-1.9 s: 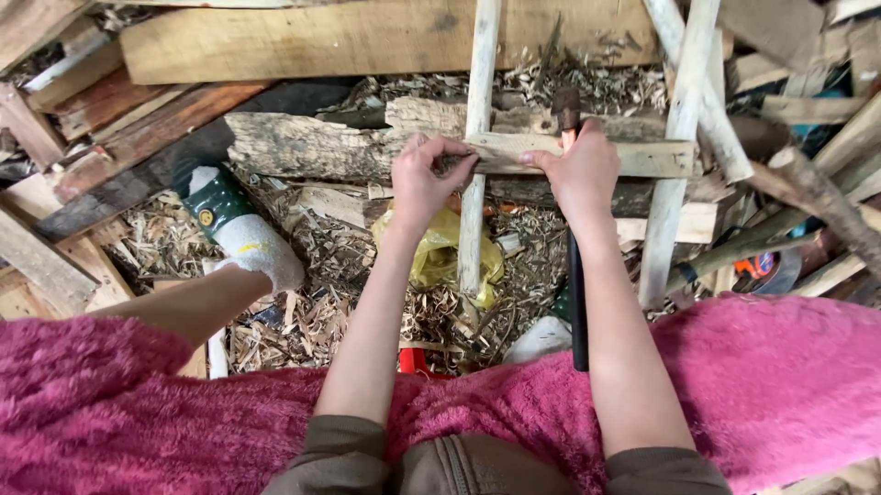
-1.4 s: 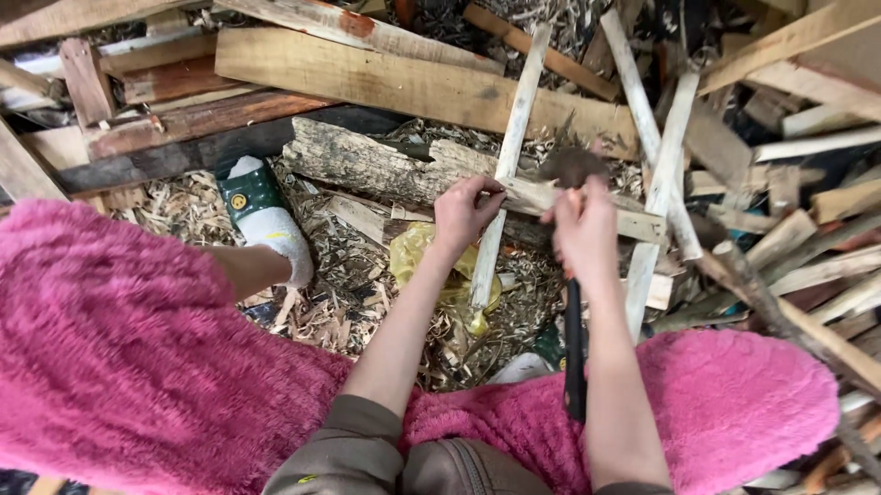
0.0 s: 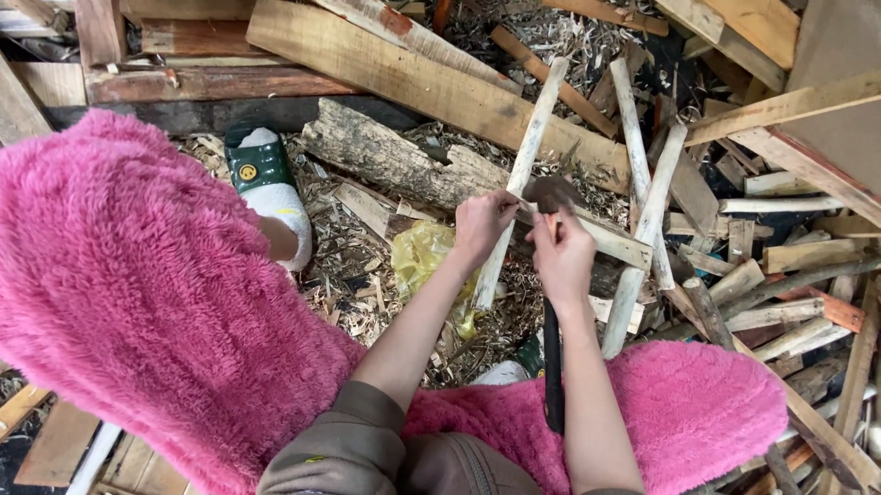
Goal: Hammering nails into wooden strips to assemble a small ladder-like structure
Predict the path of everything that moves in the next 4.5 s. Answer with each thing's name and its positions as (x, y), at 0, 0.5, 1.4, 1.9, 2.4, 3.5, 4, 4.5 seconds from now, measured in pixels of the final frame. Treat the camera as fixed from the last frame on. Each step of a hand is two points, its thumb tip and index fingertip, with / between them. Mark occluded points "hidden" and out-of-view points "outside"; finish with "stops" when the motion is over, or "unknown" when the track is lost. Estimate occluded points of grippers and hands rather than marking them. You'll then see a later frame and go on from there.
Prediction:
claw hammer with black and orange handle: (552, 292) (561, 284) (551, 292) (560, 290) (543, 261) (549, 257) (545, 259) (547, 265)
small metal nail: hidden hidden hidden hidden hidden hidden (567, 144) (579, 212)
left hand: (516, 210)/(515, 204) (511, 212)/(506, 188) (496, 186)/(500, 168) (525, 157)/(529, 153) (524, 150)/(517, 155) (518, 145)/(510, 152) (562, 147)/(566, 133) (576, 212)/(582, 195)
right hand: (540, 217)/(546, 196) (556, 212)/(564, 190) (561, 221)/(552, 229) (587, 220)/(569, 224) (582, 212)/(570, 204) (579, 211)/(570, 206) (577, 211)/(565, 207) (595, 215)/(593, 207)

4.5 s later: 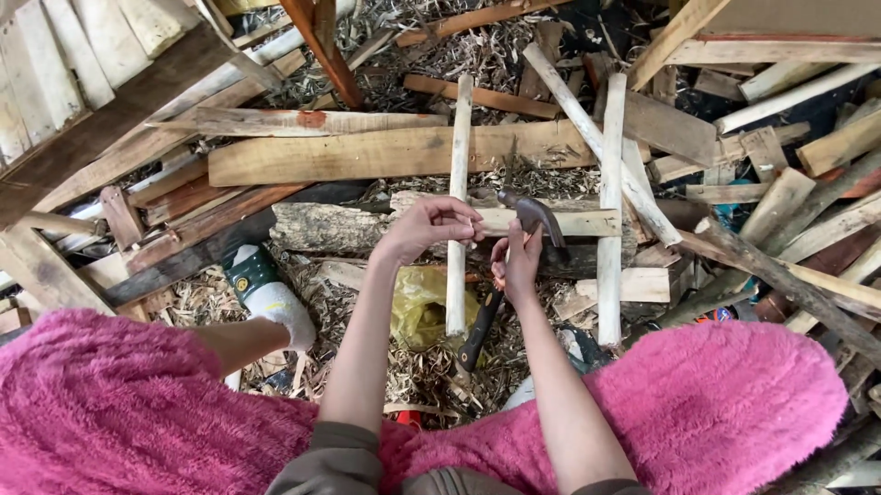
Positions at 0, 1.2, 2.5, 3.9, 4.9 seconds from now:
claw hammer with black and orange handle: (497, 282) (510, 290) (510, 290) (515, 290) (499, 302)
small metal nail: (476, 231) (445, 223) (466, 217) (467, 223) (471, 232)
left hand: (470, 233)/(474, 214) (441, 229)/(438, 216) (464, 219)/(459, 212) (465, 223)/(459, 219) (472, 234)/(461, 231)
right hand: (518, 219)/(521, 211) (525, 220)/(521, 223) (523, 217)/(521, 224) (517, 219)/(526, 214) (475, 227)/(478, 242)

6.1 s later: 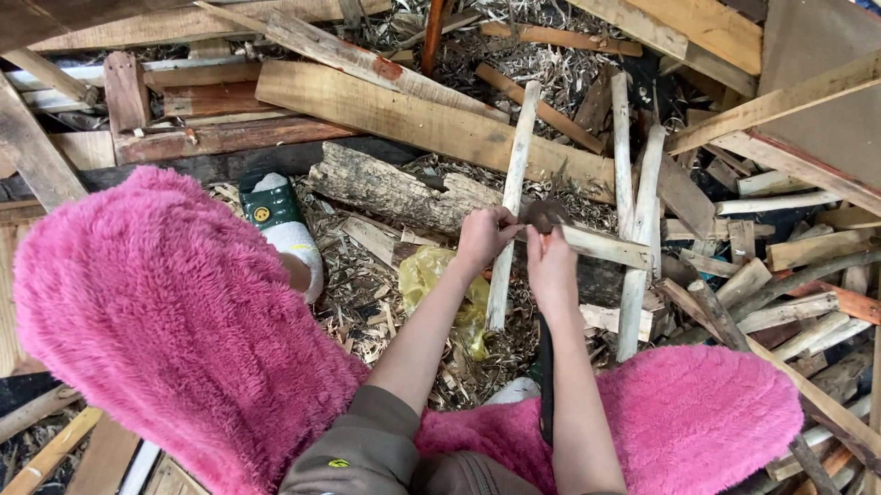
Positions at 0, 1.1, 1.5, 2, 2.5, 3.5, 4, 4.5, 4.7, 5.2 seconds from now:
claw hammer with black and orange handle: (545, 305) (567, 318) (634, 406) (623, 409) (558, 333) (541, 284) (543, 276) (549, 286) (545, 296) (547, 294)
right hand: (533, 229)/(530, 235) (561, 237)/(555, 251) (729, 325)/(681, 312) (676, 315)/(652, 299) (557, 243)/(570, 237) (534, 218)/(530, 246) (538, 215)/(533, 253) (542, 216)/(539, 253) (530, 224)/(536, 253) (543, 229)/(541, 256)

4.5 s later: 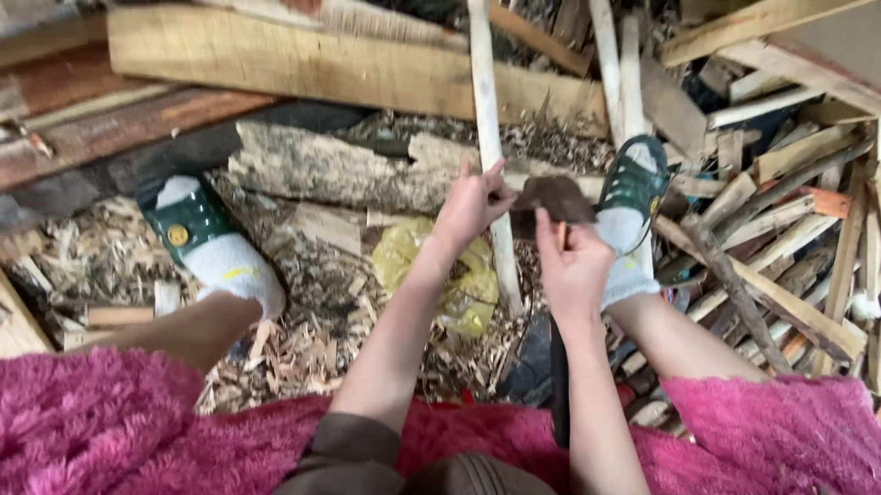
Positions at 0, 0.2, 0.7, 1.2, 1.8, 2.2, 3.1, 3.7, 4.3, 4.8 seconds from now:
claw hammer with black and orange handle: (559, 300) (556, 312) (559, 312) (559, 314) (558, 296) (555, 306) (550, 309) (556, 304) (564, 336) (666, 467)
left hand: (512, 206)/(505, 201) (506, 209)/(502, 208) (509, 213)/(506, 210) (506, 203)/(508, 174) (508, 202)/(510, 171) (511, 200)/(509, 172) (511, 207)/(505, 169) (509, 207)/(504, 170) (511, 204)/(505, 165) (508, 195)/(500, 177)
right hand: (545, 210)/(542, 256) (528, 219)/(536, 254) (545, 226)/(544, 259) (533, 226)/(533, 247) (546, 212)/(539, 239) (526, 216)/(541, 249) (532, 213)/(529, 235) (526, 205)/(545, 246) (560, 241)/(575, 233) (686, 325)/(695, 308)

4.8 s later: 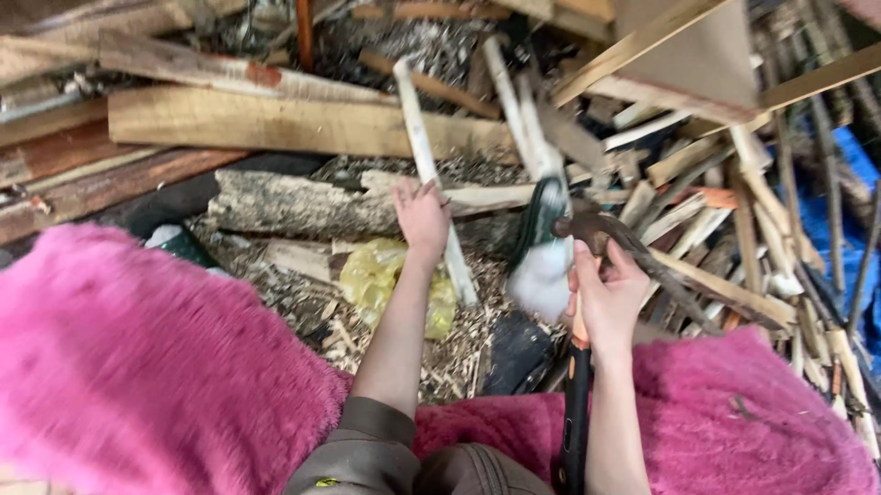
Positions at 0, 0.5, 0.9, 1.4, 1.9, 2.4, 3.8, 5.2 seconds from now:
claw hammer with black and orange handle: (581, 344) (610, 367) (545, 344) (589, 321) (589, 321) (589, 321) (589, 321) (522, 323)
H-shaped wooden ladder frame: (493, 198) (493, 198) (493, 198) (493, 198) (493, 198) (483, 198) (435, 263) (430, 271)
left hand: (453, 207)/(443, 195) (418, 189)/(414, 186) (417, 179)/(416, 179) (497, 220)/(485, 208) (508, 241)/(503, 231) (470, 229)/(447, 252) (415, 226)/(401, 211) (410, 220)/(413, 195)
right hand: (582, 246)/(590, 236) (627, 309)/(649, 301) (548, 321)/(579, 322) (528, 267)/(521, 265) (523, 227)/(518, 217) (560, 237)/(560, 233) (424, 347)/(416, 344) (535, 302)/(536, 313)

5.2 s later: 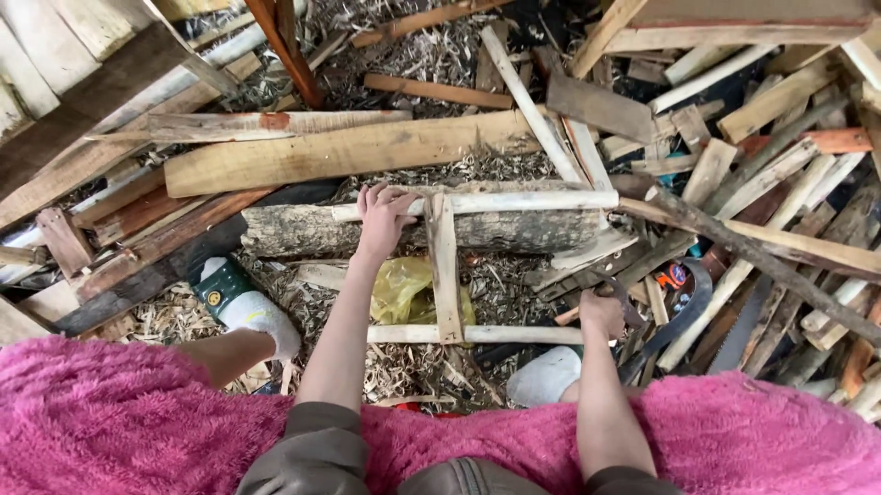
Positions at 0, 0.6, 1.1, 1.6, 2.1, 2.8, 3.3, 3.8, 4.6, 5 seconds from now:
claw hammer with black and orange handle: (564, 319) (715, 293) (711, 319) (641, 339) (632, 345) stops
small metal nail: hidden hidden hidden hidden hidden (445, 235) (440, 223) (437, 209) stops
left hand: (418, 221)/(417, 196) (412, 219)/(412, 192) (428, 218)/(429, 193) (447, 208)/(430, 200) (357, 170)/(376, 175) (314, 143)/(328, 178) (425, 212)/(417, 200) stops
right hand: (588, 295)/(596, 308) (793, 276)/(840, 294) (753, 271)/(774, 279) (642, 296)/(662, 300) (502, 245)/(493, 220) (447, 240)/(448, 235) (440, 225)/(445, 218) (439, 210)/(437, 205) stops

